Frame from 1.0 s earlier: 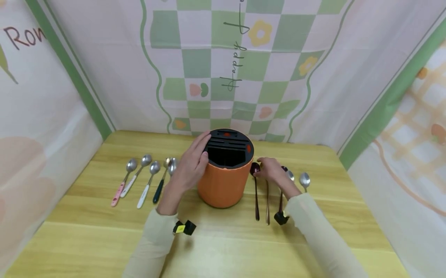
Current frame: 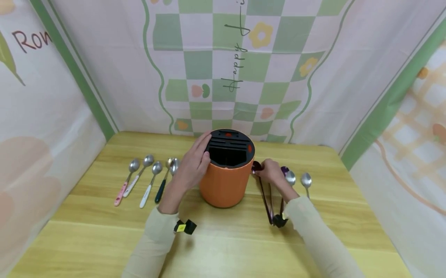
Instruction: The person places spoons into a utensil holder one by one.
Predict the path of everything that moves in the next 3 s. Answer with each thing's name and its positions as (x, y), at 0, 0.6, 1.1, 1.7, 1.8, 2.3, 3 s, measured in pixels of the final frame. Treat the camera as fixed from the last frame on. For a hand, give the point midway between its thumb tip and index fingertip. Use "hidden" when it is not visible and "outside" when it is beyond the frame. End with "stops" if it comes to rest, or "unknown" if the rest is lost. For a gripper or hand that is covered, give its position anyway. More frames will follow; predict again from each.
dark maroon long spoon: (263, 193) (265, 190) (265, 179) (271, 162) (272, 160) (276, 148) (267, 123)
right hand: (268, 174) (271, 171) (278, 163) (286, 147) (287, 145) (291, 129) (285, 105)

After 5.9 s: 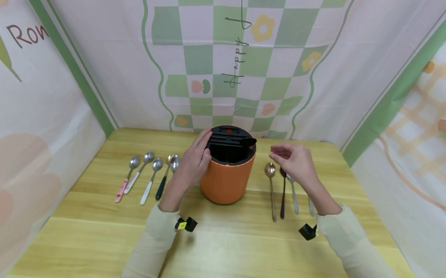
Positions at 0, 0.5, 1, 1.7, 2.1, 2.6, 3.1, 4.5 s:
rose gold long spoon: (272, 192) (272, 192) (272, 192) (273, 192) (274, 194) (279, 183) (283, 171) (276, 139)
right hand: (279, 152) (284, 172) (282, 185) (280, 189) (282, 189) (286, 176) (290, 164) (284, 134)

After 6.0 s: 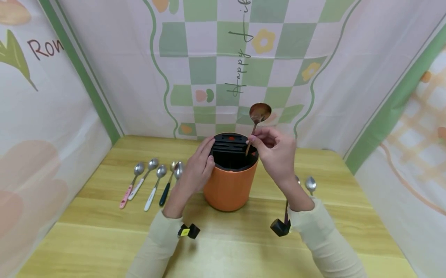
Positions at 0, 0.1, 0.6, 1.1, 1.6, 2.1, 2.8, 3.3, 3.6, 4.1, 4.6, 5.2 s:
rose gold long spoon: (252, 134) (251, 136) (252, 142) (252, 139) (246, 137) (245, 139) (242, 142) (236, 157) (228, 164) stops
right hand: (260, 137) (259, 139) (260, 145) (258, 141) (253, 138) (253, 141) (250, 144) (252, 146) (264, 146) (283, 154) (291, 171) (297, 193)

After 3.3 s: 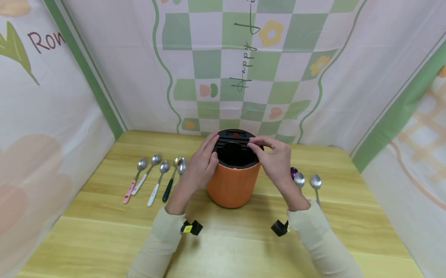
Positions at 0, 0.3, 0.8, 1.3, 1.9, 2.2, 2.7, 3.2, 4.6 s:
rose gold long spoon: (240, 154) (233, 162) stops
purple long spoon: (293, 173) (293, 173) (293, 173) (293, 173) (293, 173) (290, 196) (290, 194) (290, 190) (287, 166)
right hand: (257, 143) (269, 143) (289, 151) (296, 169) (302, 191) (300, 194) (301, 194) (300, 188) (297, 163)

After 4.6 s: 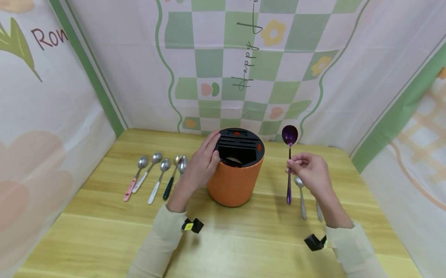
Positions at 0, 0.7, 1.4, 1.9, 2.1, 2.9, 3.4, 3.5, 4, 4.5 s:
purple long spoon: (289, 164) (283, 153) (279, 139) (280, 124) (278, 116) (252, 128) (245, 139) (244, 140) (237, 144) (234, 155)
right hand: (298, 163) (291, 153) (288, 141) (287, 129) (284, 123) (259, 133) (252, 145) (252, 146) (249, 149) (256, 146)

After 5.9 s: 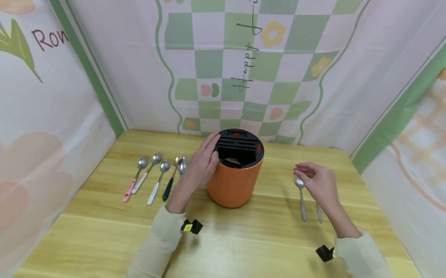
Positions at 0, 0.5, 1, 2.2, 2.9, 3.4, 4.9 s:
silver spoon: (302, 198) (302, 198) (302, 197) (301, 197) (303, 193) (304, 187) (289, 170)
right hand: (304, 170) (309, 184) (310, 201) (309, 202) (312, 197) (314, 192) (298, 174)

